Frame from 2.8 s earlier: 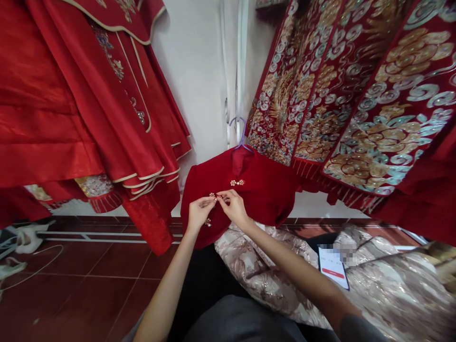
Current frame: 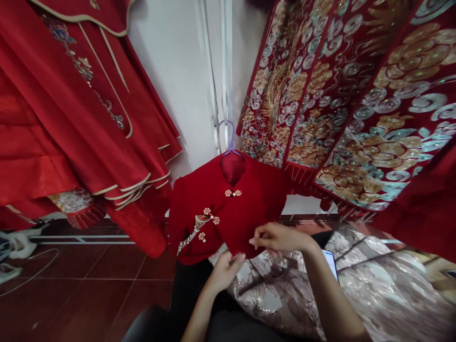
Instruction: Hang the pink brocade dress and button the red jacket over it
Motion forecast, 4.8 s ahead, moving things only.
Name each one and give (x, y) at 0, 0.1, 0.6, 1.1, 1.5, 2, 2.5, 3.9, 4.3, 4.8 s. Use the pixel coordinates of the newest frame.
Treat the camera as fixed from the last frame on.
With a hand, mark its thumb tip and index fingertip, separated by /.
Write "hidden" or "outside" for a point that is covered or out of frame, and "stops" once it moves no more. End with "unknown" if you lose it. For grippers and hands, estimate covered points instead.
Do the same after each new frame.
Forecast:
left hand: (245, 256)/(245, 264) (238, 256)/(235, 265) (229, 254)/(220, 247) (217, 252)/(217, 249) (216, 251)/(217, 247) (207, 247)/(203, 243) (205, 247)/(203, 242) (206, 246)/(206, 238) (207, 246)/(207, 241) (209, 244)/(207, 243)
right hand: (250, 243)/(259, 252) (247, 250)/(253, 256) (230, 254)/(229, 249) (225, 254)/(223, 244) (222, 251)/(222, 242) (222, 250)/(222, 243) (210, 243)/(208, 242) (228, 236)/(226, 236) (212, 244)/(215, 242) (212, 241)/(214, 241)

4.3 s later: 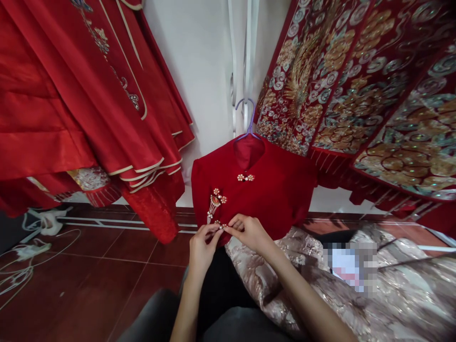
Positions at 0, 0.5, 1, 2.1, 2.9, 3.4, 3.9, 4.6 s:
red jacket with flower buttons: (250, 191) (249, 191) (249, 192) (257, 189) (262, 189) (254, 156) (260, 151) (257, 152)
left hand: (221, 231)/(221, 227) (223, 229)/(220, 228) (221, 201)/(224, 200) (254, 181)/(252, 178) (254, 179)/(253, 178) (221, 176)/(224, 178) (218, 182)/(223, 187) (204, 169)/(197, 166)
right hand: (226, 229)/(229, 228) (226, 226)/(228, 227) (257, 233)/(259, 233) (280, 238)/(273, 233) (259, 171)/(256, 166) (270, 193)/(271, 175) (274, 208)/(277, 188) (293, 158)/(303, 154)

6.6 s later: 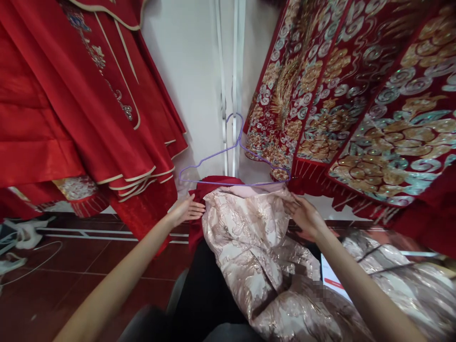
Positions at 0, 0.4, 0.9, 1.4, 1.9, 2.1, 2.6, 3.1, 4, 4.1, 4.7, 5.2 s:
pink brocade dress: (256, 258) (256, 259) (260, 265) (258, 261) (256, 253) (255, 256) (251, 255) (251, 260) (248, 262) (248, 262) (244, 257) (252, 252)
left hand: (196, 193)/(202, 200) (203, 191)/(205, 192) (164, 215)/(175, 214) (180, 194)/(181, 189) (168, 186)/(171, 180) (162, 194)/(165, 184) (163, 192)/(168, 182) (162, 183)/(169, 177) (166, 182)/(170, 180) (172, 177)/(175, 178) (198, 166)/(194, 167) (206, 161)/(210, 166)
right hand: (293, 198)/(291, 196) (295, 193)/(292, 188) (284, 208)/(283, 193) (280, 208)/(277, 194) (287, 205)/(288, 193) (275, 204)/(269, 196) (234, 200)/(230, 203) (228, 198)/(227, 203) (223, 196)/(220, 200) (223, 198)/(221, 202) (226, 194)/(221, 199) (286, 180)/(282, 178)

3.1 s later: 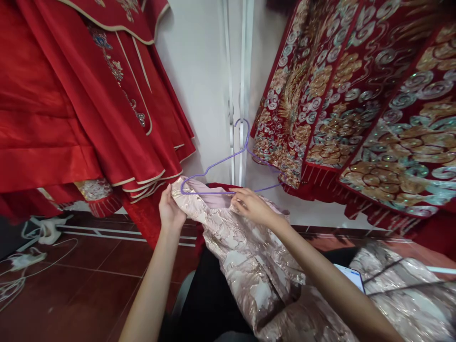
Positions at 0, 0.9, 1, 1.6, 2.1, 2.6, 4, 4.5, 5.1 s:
pink brocade dress: (258, 266) (255, 267) (255, 267) (251, 262) (259, 258) (261, 265) (264, 260) (265, 264) (272, 271)
smartphone: (351, 278) (351, 278) (351, 278) (351, 278) (351, 278) (351, 278) (351, 278) (351, 278) (354, 291)
left hand: (172, 186)/(178, 180) (175, 185)/(179, 183) (181, 180)/(184, 181) (206, 169)/(202, 171) (214, 164)/(218, 170) (215, 164)/(217, 170) (227, 199)/(195, 184) (243, 236)/(230, 227) (238, 243)/(228, 237)
right hand: (235, 202)/(234, 207) (230, 199)/(228, 204) (231, 202)/(228, 206) (233, 198)/(229, 202) (295, 185)/(291, 183) (301, 197)/(306, 189) (284, 201)/(296, 195) unknown

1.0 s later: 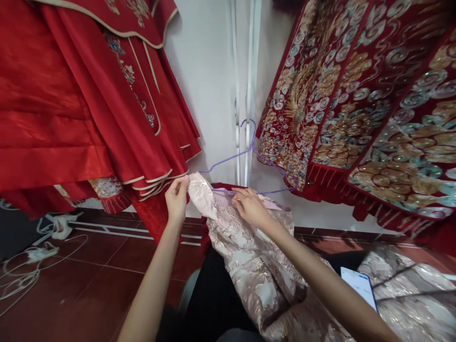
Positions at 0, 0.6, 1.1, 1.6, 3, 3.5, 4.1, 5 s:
pink brocade dress: (260, 266) (256, 262) (263, 257) (265, 265) (269, 259) (270, 263) (275, 270) (264, 263)
left hand: (188, 180)/(190, 180) (211, 169)/(208, 171) (220, 164)/(223, 170) (220, 164)/(222, 170) (232, 199)/(200, 184) (248, 236)/(235, 226) (243, 243)/(233, 236) (335, 341)/(319, 325)
right hand: (235, 201)/(233, 205) (238, 197)/(234, 202) (300, 186)/(296, 184) (306, 197)/(311, 189) (288, 201)/(301, 196) unknown

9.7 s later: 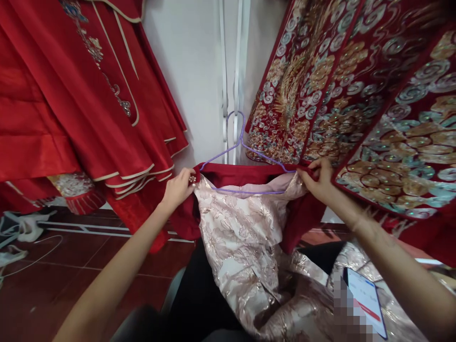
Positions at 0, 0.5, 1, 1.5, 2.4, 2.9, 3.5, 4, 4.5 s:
red jacket with flower buttons: (242, 177) (239, 176) (241, 176) (239, 195) (239, 201) (239, 201) (239, 197) (237, 196) (240, 200)
left hand: (194, 182)/(194, 174) (217, 178)/(217, 173) (222, 194)/(223, 189) (232, 191)/(229, 187) (232, 198)/(233, 195) (235, 196)/(236, 197) (211, 233)/(209, 224) (224, 245)/(221, 240) (230, 243)/(229, 239)
right hand: (298, 170)/(305, 168) (252, 186)/(258, 181) (258, 190)/(255, 178) (238, 192)/(237, 187) (236, 193)/(234, 189) (237, 190)/(237, 185) (235, 234)/(233, 215) (276, 213)/(274, 194) (220, 218)/(216, 210)

